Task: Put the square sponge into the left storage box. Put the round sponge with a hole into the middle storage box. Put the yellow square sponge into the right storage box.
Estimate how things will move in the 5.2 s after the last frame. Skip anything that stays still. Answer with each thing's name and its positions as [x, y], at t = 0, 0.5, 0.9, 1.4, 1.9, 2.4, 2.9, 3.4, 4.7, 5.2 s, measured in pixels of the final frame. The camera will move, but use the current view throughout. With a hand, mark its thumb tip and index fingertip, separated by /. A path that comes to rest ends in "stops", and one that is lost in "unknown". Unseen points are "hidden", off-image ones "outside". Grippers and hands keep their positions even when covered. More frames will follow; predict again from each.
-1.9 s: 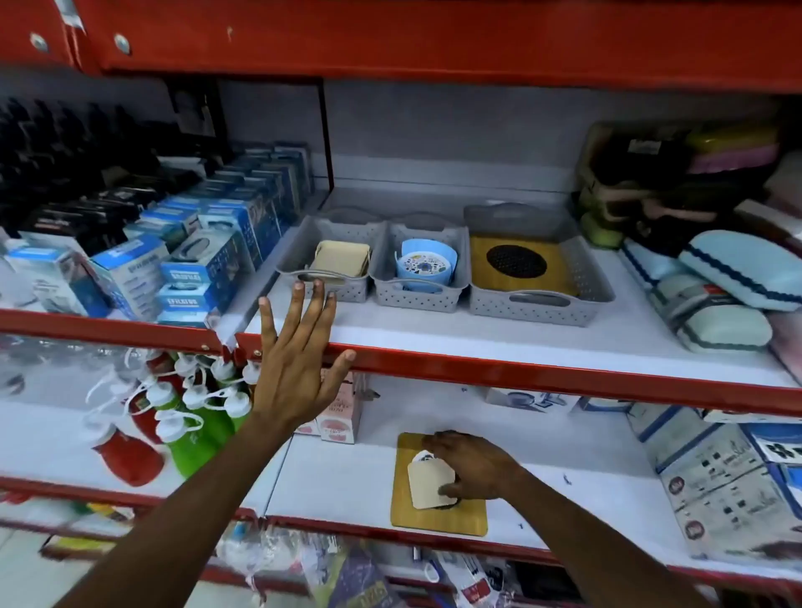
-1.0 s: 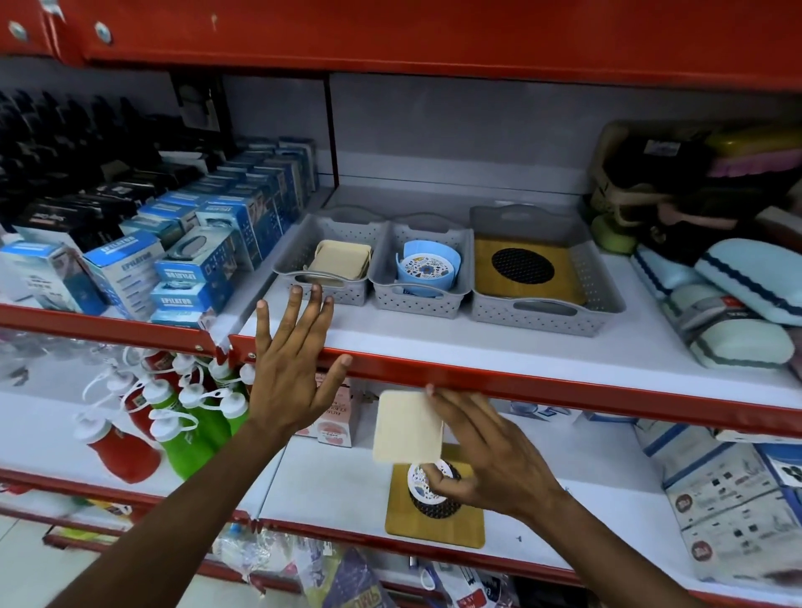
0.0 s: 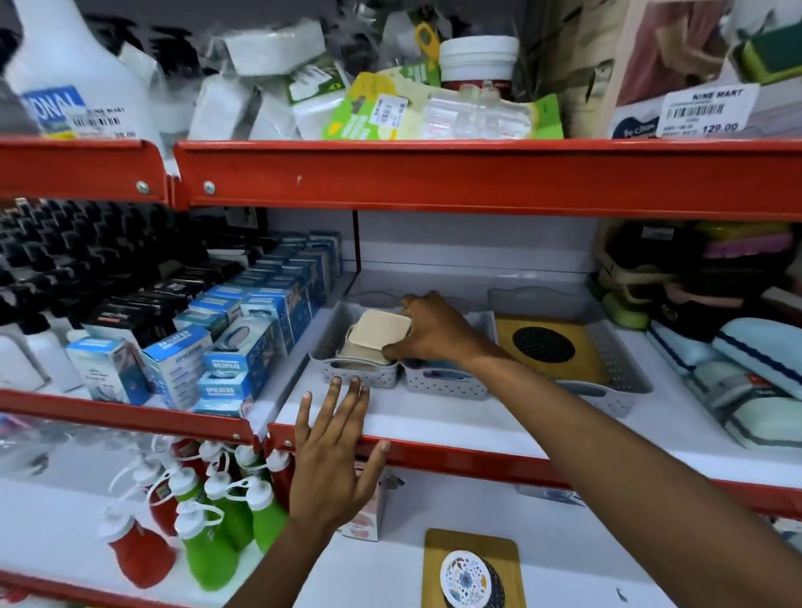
beige square sponge pad: [378, 331] [367, 343] stops
round white patterned sponge pad: [465, 579] [465, 579] [465, 579] [465, 579] [461, 581] [460, 541] [462, 408] [457, 333] [454, 342] [454, 342]
left hand: [385, 438]/[368, 390] [385, 437]/[368, 389] [381, 436]/[365, 390] [382, 434]/[364, 390] [384, 432]/[363, 388] [383, 433]/[363, 389] [382, 435]/[363, 395] [386, 437]/[367, 396] [453, 575]/[429, 502] [443, 593]/[420, 567]
right hand: [381, 361]/[402, 324] [378, 346]/[387, 295] [418, 429]/[426, 340] [488, 585]/[453, 535] outside/[461, 542] [466, 585]/[461, 497] [450, 443]/[484, 368] [435, 349]/[475, 320] [507, 581]/[483, 528] [509, 589]/[523, 575]

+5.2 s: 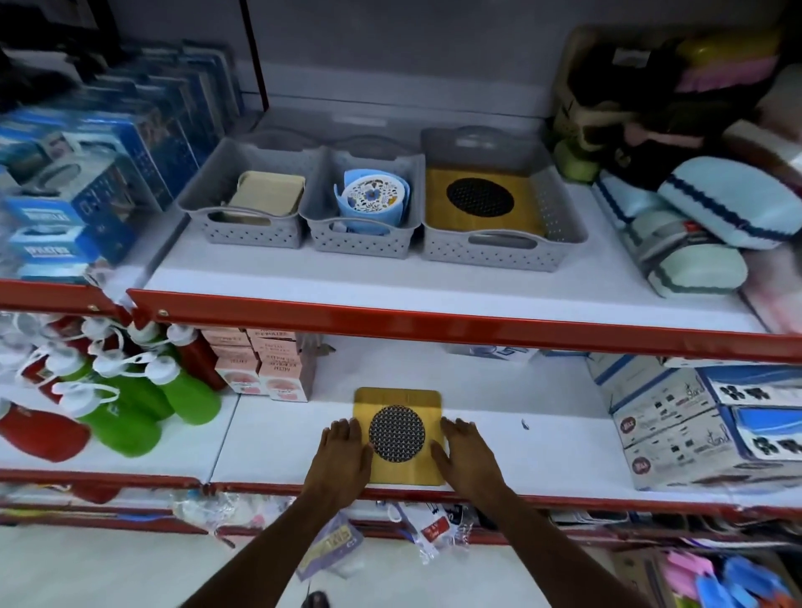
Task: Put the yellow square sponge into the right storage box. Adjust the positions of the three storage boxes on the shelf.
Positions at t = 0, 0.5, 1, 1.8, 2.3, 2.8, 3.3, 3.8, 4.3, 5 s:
round white patterned sponge pad: [375, 193] [375, 193] [375, 193] [375, 193] [375, 193] [375, 193] [375, 193] [371, 194] [364, 189] [352, 184]
yellow square pad with black mesh center: [397, 434] [391, 419] [399, 283] [497, 165] [493, 173] [492, 185] [479, 189] stops
blue round pad holder: [372, 203] [372, 203] [372, 203] [372, 203] [372, 203] [372, 203] [372, 203] [370, 194] [356, 161] [356, 161]
left hand: [365, 439]/[348, 420] [338, 426]/[341, 405] [309, 314]/[291, 270] [445, 153]/[454, 153] [476, 184]/[463, 197] [461, 217]/[465, 208] [364, 152]/[391, 162] [327, 203]/[351, 200] [229, 148]/[279, 147] [224, 198]/[253, 199]
right hand: [427, 431]/[443, 418] [444, 424]/[447, 407] [496, 282]/[517, 250] [553, 218]/[521, 167] [504, 211]/[500, 201] [518, 220]/[512, 227] [482, 181]/[457, 180] [404, 191]/[408, 213] [376, 165]/[368, 169] [279, 177]/[300, 213]

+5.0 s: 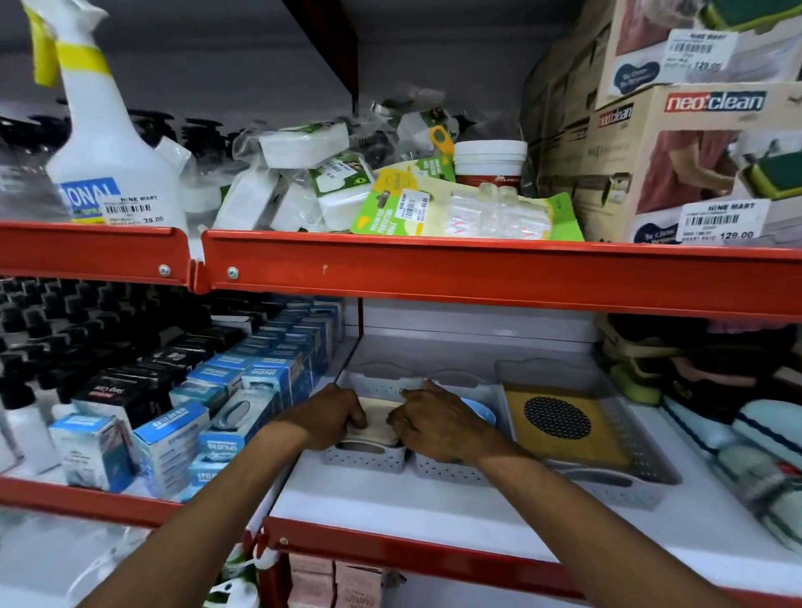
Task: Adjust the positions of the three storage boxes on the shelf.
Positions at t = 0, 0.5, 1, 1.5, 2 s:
beige square sponge pad: [375, 420] [382, 418] [373, 453] [368, 479] [381, 474]
round white patterned sponge pad: [457, 423] [451, 422] [449, 458] [452, 483] [472, 483]
small gray basket of beige pads: [370, 426] [373, 423] [364, 455] [357, 474] [366, 467]
small gray basket with blue holder: [459, 436] [460, 430] [456, 461] [458, 483] [468, 482]
blue round pad holder: [477, 411] [456, 420] [456, 458] [458, 483] [472, 491]
left hand: [343, 424]/[363, 424] [363, 450]/[385, 440] [349, 490]/[380, 483] [355, 525]/[373, 515] [376, 521]/[394, 510]
right hand: [399, 416]/[404, 440] [453, 458]/[439, 449] [461, 506]/[430, 493] [458, 535]/[428, 521] [570, 489]/[539, 466]

